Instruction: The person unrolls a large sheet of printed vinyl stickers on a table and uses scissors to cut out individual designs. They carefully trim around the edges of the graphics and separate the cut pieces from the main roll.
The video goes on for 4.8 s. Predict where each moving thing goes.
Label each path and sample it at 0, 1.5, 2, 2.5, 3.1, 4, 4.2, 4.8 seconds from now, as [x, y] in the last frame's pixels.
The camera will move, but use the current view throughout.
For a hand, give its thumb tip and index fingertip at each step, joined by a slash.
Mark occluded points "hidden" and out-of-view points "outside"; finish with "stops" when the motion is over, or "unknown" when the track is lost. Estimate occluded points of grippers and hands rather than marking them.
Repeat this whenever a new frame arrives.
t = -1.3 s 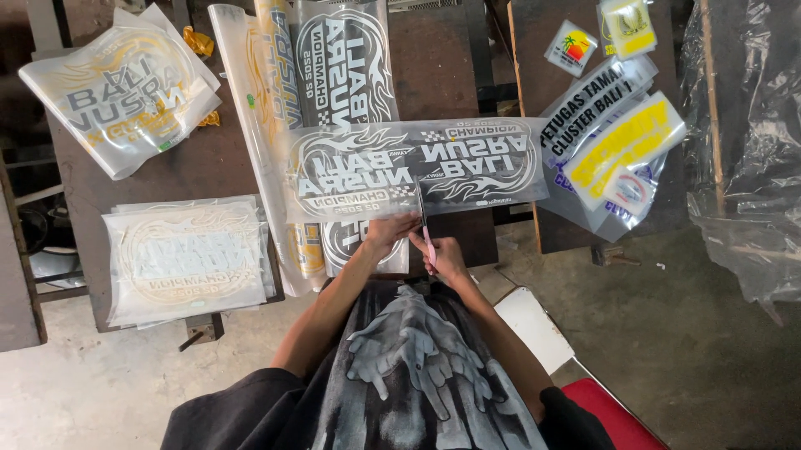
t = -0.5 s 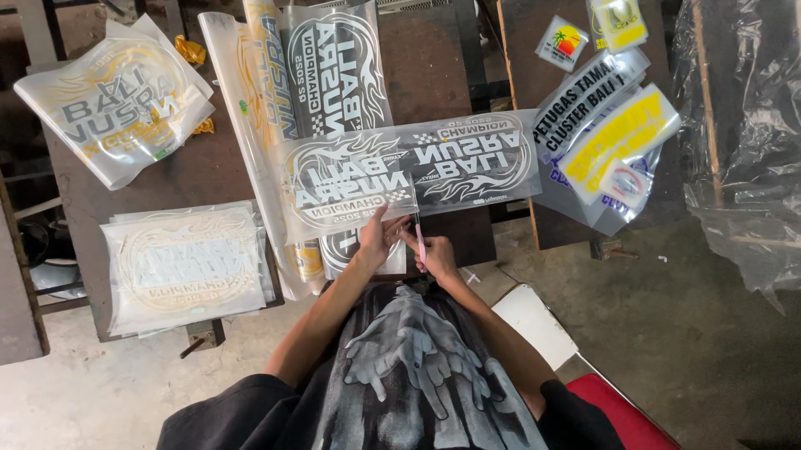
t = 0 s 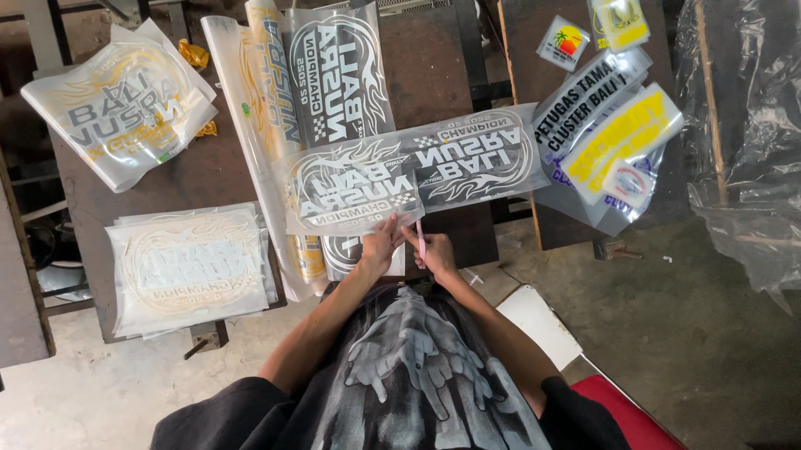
pink-handled scissors: [419, 229] [427, 207] [423, 204] [429, 202] [425, 185] [524, 177] [544, 180] [557, 209]
translucent Bali Nusra sticker piece: [350, 185] [349, 183] [350, 187] [349, 187] [348, 189] [460, 167] [484, 173] [494, 184]
translucent Bali Nusra sticker piece: [478, 157] [481, 177] [482, 177] [482, 184] [485, 182] [484, 189] [488, 191] [493, 188]
left hand: [396, 213]/[399, 219] [392, 219]/[393, 220] [395, 221]/[397, 223] [391, 223]/[392, 225] [390, 229]/[392, 229] [435, 196]/[431, 198] [430, 197]/[417, 200] [442, 219]/[423, 212]
right hand: [400, 229]/[414, 251] [413, 206]/[426, 230] [408, 205]/[421, 230] [411, 205]/[427, 226] [409, 187]/[424, 212] [511, 197]/[517, 194] [537, 200]/[543, 192] [535, 220]/[554, 226]

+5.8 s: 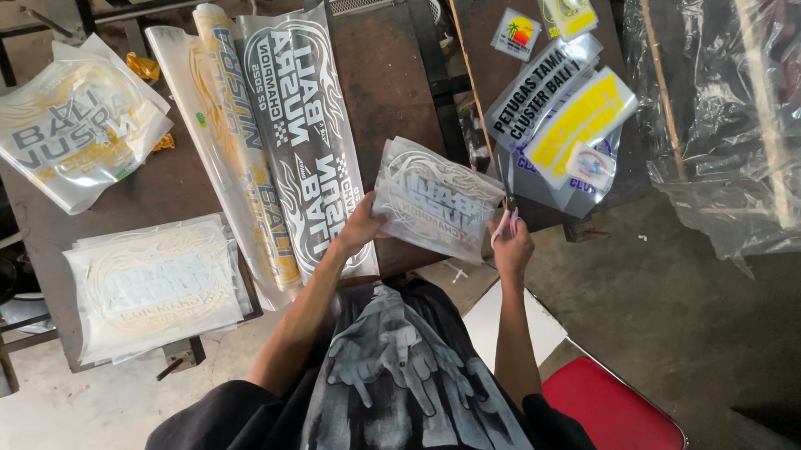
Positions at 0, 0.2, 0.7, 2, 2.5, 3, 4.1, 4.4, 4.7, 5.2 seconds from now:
pink-handled scissors: [508, 206] [499, 201] [496, 193] [176, 221] [198, 223] [371, 194] [460, 176] [461, 177] [465, 174] [470, 171]
translucent Bali Nusra sticker piece: [437, 201] [428, 212] [427, 214] [122, 294] [136, 282] [143, 287] stops
translucent Bali Nusra sticker piece: [439, 200] [430, 212] [427, 214] [118, 296] [131, 284] hidden hidden hidden hidden hidden
large roll of printed sticker film: [273, 150] [273, 150] [273, 150] [273, 150] [273, 150] [309, 145] [324, 152] [324, 150] [328, 149] [332, 150]
left hand: [392, 213]/[383, 190] [384, 225]/[372, 201] [383, 231]/[366, 207] [82, 358]/[52, 351] [88, 337]/[46, 336] [281, 244]/[279, 240] [279, 238]/[245, 225] [281, 239]/[257, 221] [283, 236]/[255, 221] [286, 240]/[261, 225]
right hand: [488, 223]/[507, 224] [487, 219]/[500, 218] [485, 211]/[495, 209] [183, 248]/[190, 236] [205, 250]/[219, 243] [363, 216]/[377, 215] [447, 198]/[455, 196] [450, 195]/[459, 193] [454, 194]/[462, 192] [460, 191]/[470, 189]

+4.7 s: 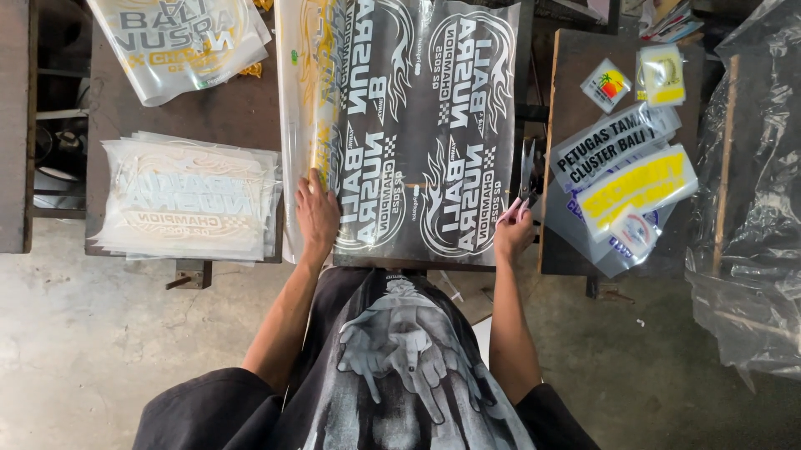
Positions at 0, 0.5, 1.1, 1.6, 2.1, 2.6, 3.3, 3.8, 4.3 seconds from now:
pink-handled scissors: [522, 198] [529, 197] [478, 240] [527, 219] [512, 231] [417, 316] [403, 297] [402, 294] [402, 287]
large roll of printed sticker film: [398, 130] [402, 131] [397, 138] [396, 136] [397, 137] [397, 140] [394, 145] stops
left hand: [333, 195]/[313, 172] [336, 200]/[319, 177] [396, 273]/[398, 253] [395, 252]/[401, 266] [394, 248]/[400, 247] [395, 244]/[396, 243] [396, 248]/[395, 249] [395, 252]/[396, 251] [396, 255]/[396, 255]
right hand: [504, 213]/[513, 214] [512, 212]/[523, 213] [467, 253]/[487, 257] [500, 230]/[511, 236] [480, 236]/[502, 246] [409, 316]/[414, 349] [386, 297]/[395, 320] [385, 298]/[396, 322] [385, 288]/[395, 311]

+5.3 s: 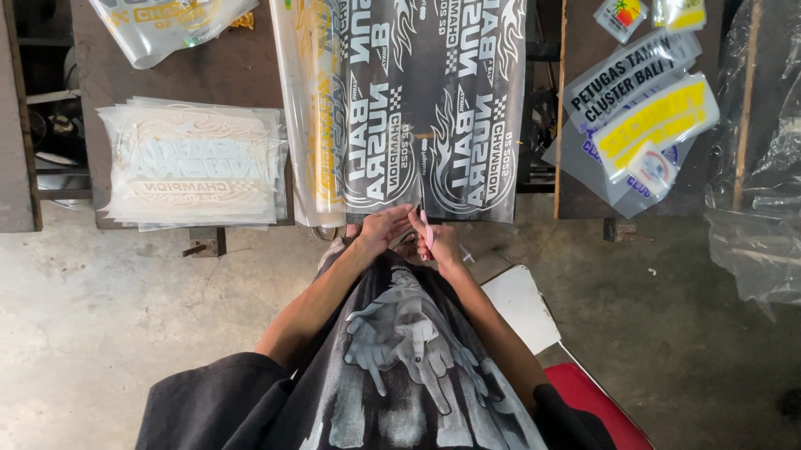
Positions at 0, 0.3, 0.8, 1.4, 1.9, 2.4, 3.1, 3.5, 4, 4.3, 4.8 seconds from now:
pink-handled scissors: [423, 216] [424, 215] [424, 212] [426, 202] [427, 187] [427, 170] [432, 156] [436, 154] [435, 153] [431, 144] [429, 128]
large roll of printed sticker film: [400, 93] [406, 85] [405, 91] [406, 91] [405, 86] [401, 77] [406, 69] [409, 70] [404, 72] stops
left hand: [411, 205]/[410, 205] [409, 204]/[411, 204] [405, 207]/[413, 206] [400, 208]/[411, 210] [419, 207]/[417, 212] [418, 203]/[424, 206] [417, 198]/[416, 224] [428, 136]/[415, 126] [419, 130]/[415, 129] [422, 126]/[418, 131] [424, 122]/[418, 127]
right hand: [408, 215]/[419, 239] [407, 215]/[419, 238] [405, 211]/[418, 234] [407, 206]/[419, 228] [410, 187]/[420, 212] [411, 175]/[423, 204] [413, 162]/[425, 183] [424, 167]/[431, 178] [421, 168]/[429, 180] [414, 153]/[423, 170] [417, 139]/[422, 156]

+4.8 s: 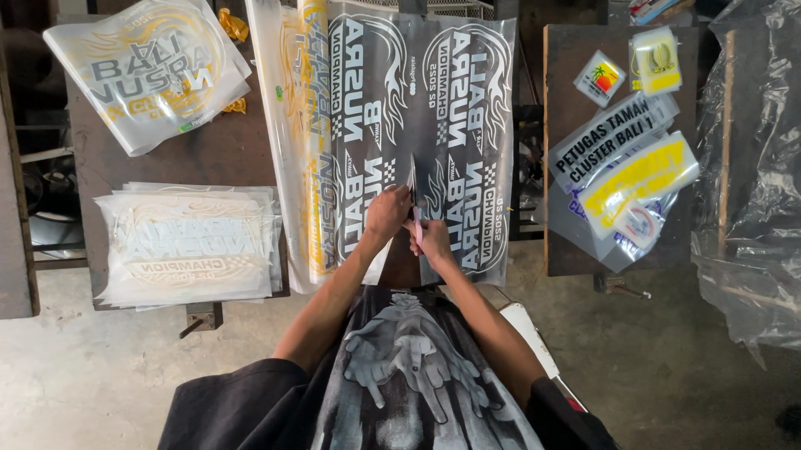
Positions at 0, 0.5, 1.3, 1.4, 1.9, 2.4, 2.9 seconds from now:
pink-handled scissors: [416, 210] [416, 198] [414, 175] [415, 171] [417, 159] [417, 150] [417, 143]
right hand: [404, 220]/[410, 237] [404, 205]/[411, 220] [396, 181]/[409, 200] [396, 177]/[409, 198] [398, 164]/[415, 186] [399, 154]/[414, 178] [396, 148]/[412, 172]

